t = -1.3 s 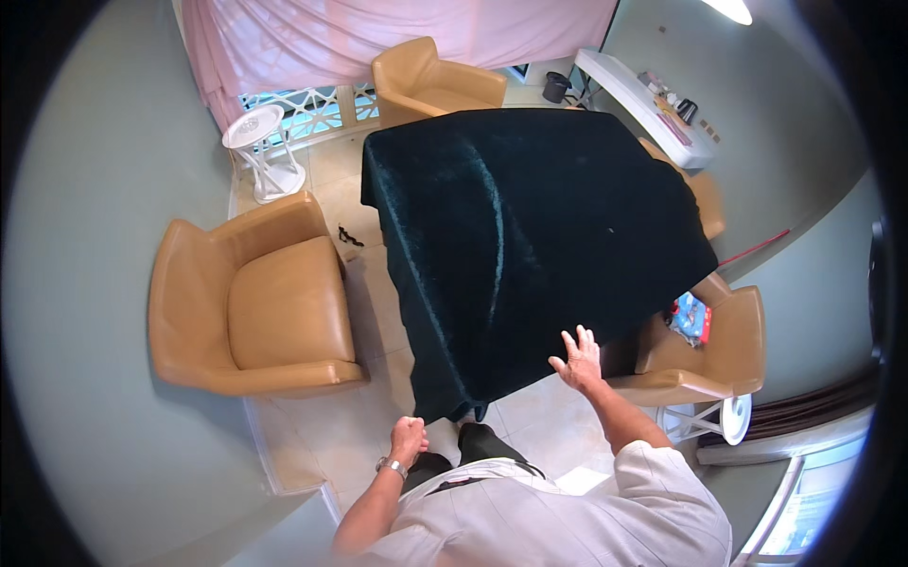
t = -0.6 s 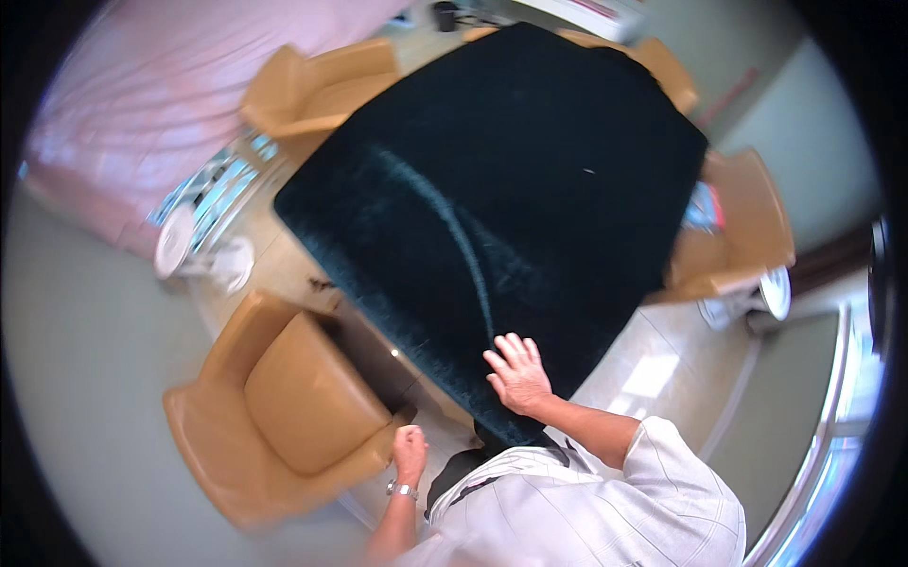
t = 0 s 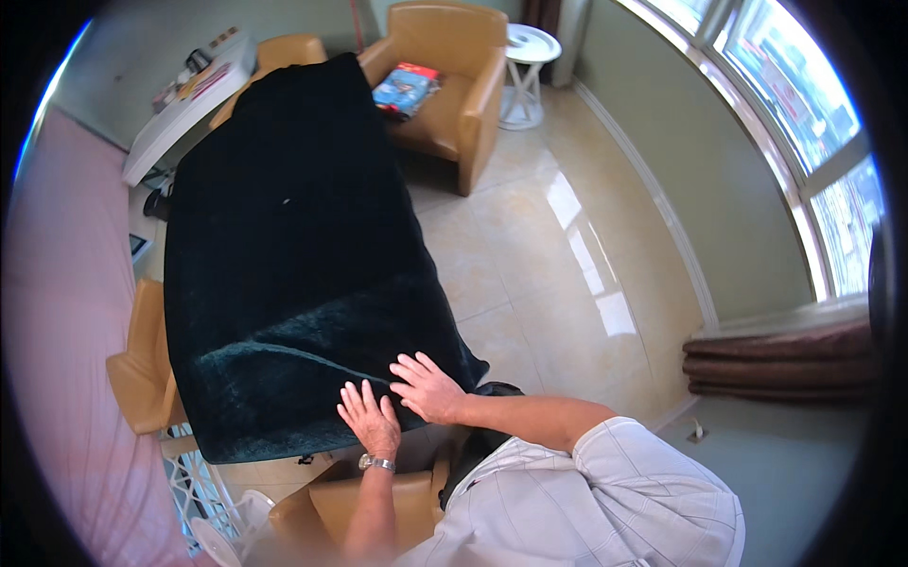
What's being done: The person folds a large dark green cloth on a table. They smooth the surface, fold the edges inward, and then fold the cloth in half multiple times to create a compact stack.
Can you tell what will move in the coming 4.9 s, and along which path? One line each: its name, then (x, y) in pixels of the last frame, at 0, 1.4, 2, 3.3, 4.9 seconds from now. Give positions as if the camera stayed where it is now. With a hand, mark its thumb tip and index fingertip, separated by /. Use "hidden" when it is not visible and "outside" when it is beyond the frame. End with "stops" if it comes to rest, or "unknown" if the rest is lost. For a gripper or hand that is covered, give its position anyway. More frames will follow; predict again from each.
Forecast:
dark green velvet cloth: (277, 248) (277, 256) (269, 266) (251, 264) (237, 249)
left hand: (384, 400)/(363, 382) (426, 419)/(405, 401) (296, 409)/(272, 399) (243, 432)/(231, 421) (141, 425)/(136, 426)
right hand: (405, 406)/(396, 387) (449, 382)/(437, 374) (413, 359)/(401, 339) (253, 412)/(241, 397) (223, 400)/(215, 375)

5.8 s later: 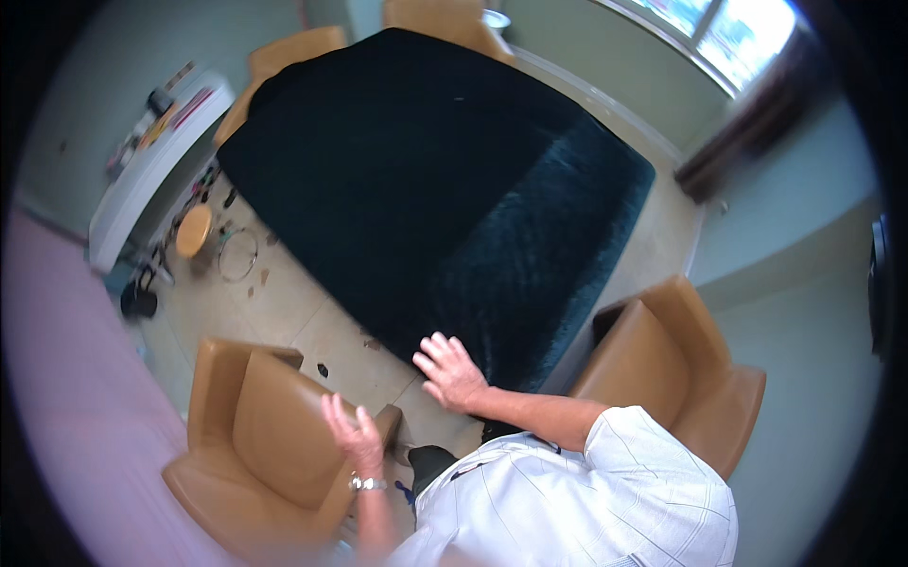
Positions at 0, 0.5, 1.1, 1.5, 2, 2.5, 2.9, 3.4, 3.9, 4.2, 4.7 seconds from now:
dark green velvet cloth: (426, 177) (451, 165) (439, 169) (430, 181) (446, 168) (443, 163) (426, 161) (404, 182) (386, 184) stops
left hand: (358, 414)/(335, 399) (442, 357)/(430, 333) (446, 369)/(434, 343) (433, 387)/(416, 361) (557, 234)/(548, 211) (557, 239)/(547, 221) (598, 175)/(582, 160) (610, 177)/(593, 163) (616, 176)/(600, 168) (596, 151)/(586, 147) (517, 88)/(501, 82)
right hand: (428, 387)/(420, 358) (520, 365)/(521, 342) (564, 285)/(563, 256) (590, 246)/(586, 224) (596, 245)/(589, 227) (641, 210)/(635, 197) (658, 172)/(648, 172) (652, 160)/(645, 160) (603, 122)/(596, 125) (570, 98)/(563, 103) (499, 82)/(497, 91)

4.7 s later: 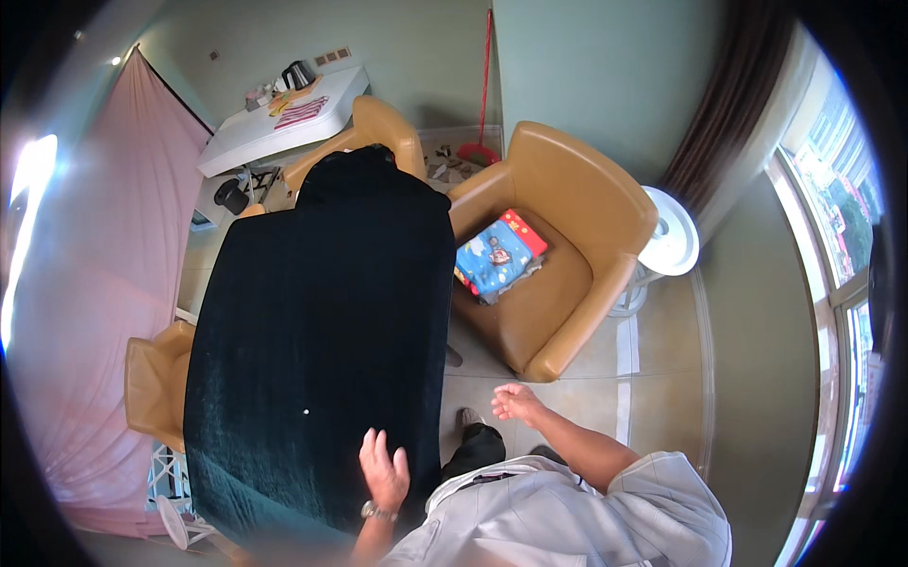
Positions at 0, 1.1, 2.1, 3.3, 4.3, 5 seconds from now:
dark green velvet cloth: (305, 361) (322, 318) (344, 302) (311, 366) (299, 407) (289, 437)
left hand: (402, 454)/(383, 434) (440, 271)/(430, 250) (459, 280)/(450, 253) (397, 428)/(369, 420) outside outside
right hand: (494, 391)/(492, 392) (455, 243)/(441, 256) (519, 247)/(514, 253) (412, 247)/(404, 227) (374, 500)/(353, 493) (379, 487)/(366, 466)

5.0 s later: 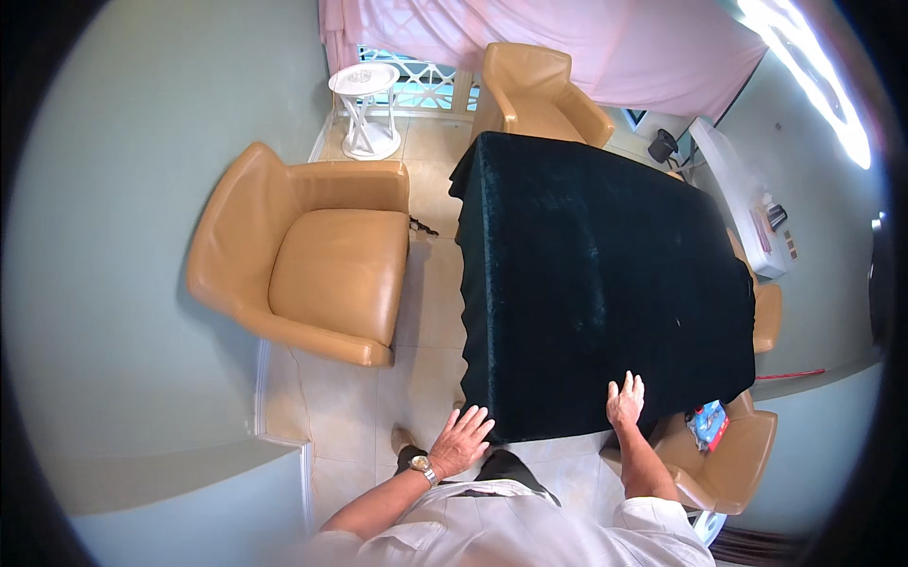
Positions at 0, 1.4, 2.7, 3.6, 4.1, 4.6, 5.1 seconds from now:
dark green velvet cloth: (603, 276) (635, 257) (633, 196) (633, 222) (627, 224) (627, 224) (615, 243)
left hand: (486, 444)/(491, 420) (419, 236)/(422, 220) (505, 152)/(510, 147) (459, 174)/(460, 181) (445, 172)/(443, 179) (463, 169)/(462, 175) (482, 196)/(474, 203)
right hand: (614, 386)/(631, 373) (599, 385)/(614, 383) (570, 235)/(591, 229) (572, 233)/(591, 230) (572, 231)/(592, 227) (569, 223)/(591, 223) (570, 211)/(589, 215)

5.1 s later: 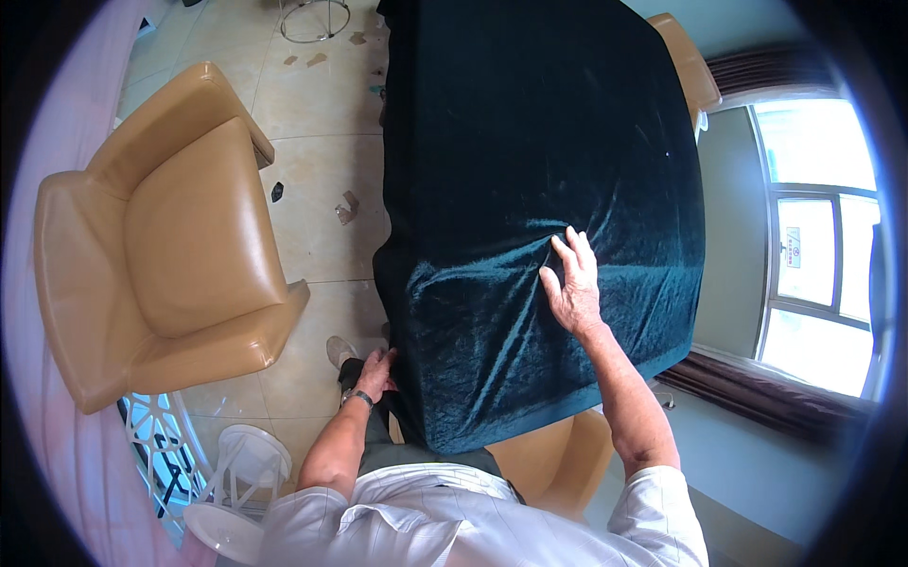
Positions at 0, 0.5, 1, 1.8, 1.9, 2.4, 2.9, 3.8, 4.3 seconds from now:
dark green velvet cloth: (553, 177) (552, 173) (558, 150) (594, 143) (605, 151) (637, 199) (645, 203) (706, 250) (656, 220)
left hand: (395, 350)/(395, 351) (361, 347)/(360, 349) (360, 345)/(358, 352) (510, 337)/(517, 293) (504, 340)/(508, 298) (443, 338)/(454, 293) (431, 336)/(440, 294) (666, 347)/(672, 326) (651, 356)/(656, 336)
right hand: (544, 272)/(556, 240) (541, 273)/(558, 240) (534, 275)/(557, 239) (529, 270)/(549, 235) (531, 272)/(554, 238) (601, 329)/(620, 310) (633, 342)/(648, 330) (684, 354)/(678, 347) (609, 314)/(591, 318)

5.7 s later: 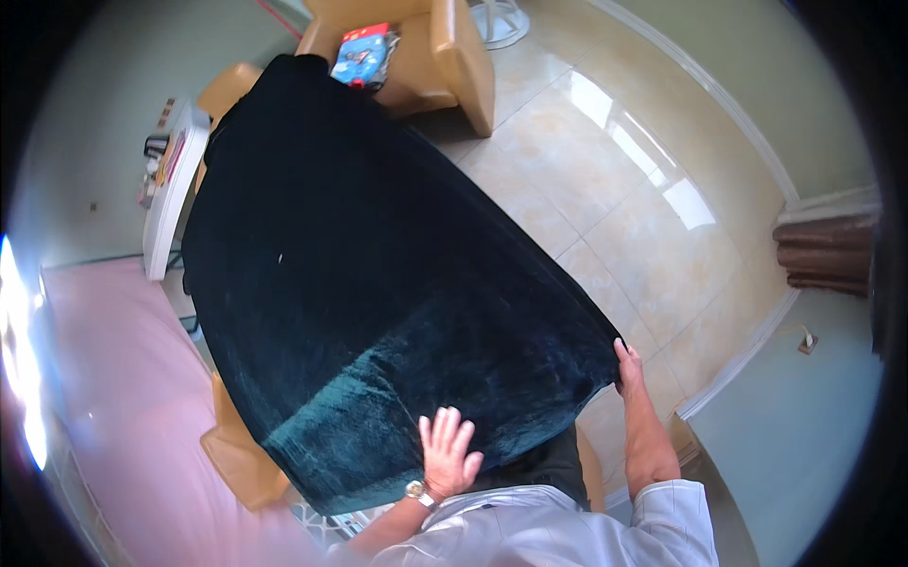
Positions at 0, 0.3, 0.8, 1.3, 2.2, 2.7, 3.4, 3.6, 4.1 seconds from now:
dark green velvet cloth: (348, 276) (335, 276) (326, 275) (344, 294) (328, 298) (324, 312) (321, 334) (317, 330) (298, 361)
left hand: (474, 452)/(465, 421) (389, 422)/(361, 404) (362, 442)/(337, 428) (356, 437)/(335, 422) (356, 434)/(335, 419) (503, 478)/(510, 470) (494, 438)/(499, 424) (472, 471)/(474, 455) (414, 536)/(415, 521)
right hand: (617, 338)/(610, 341) (623, 345)/(620, 355) (638, 354)/(631, 360) (639, 389)/(639, 393) (631, 397)/(629, 388) (653, 374)/(652, 365) (638, 382)/(630, 374) (646, 376)/(637, 371) (655, 362)/(651, 350)

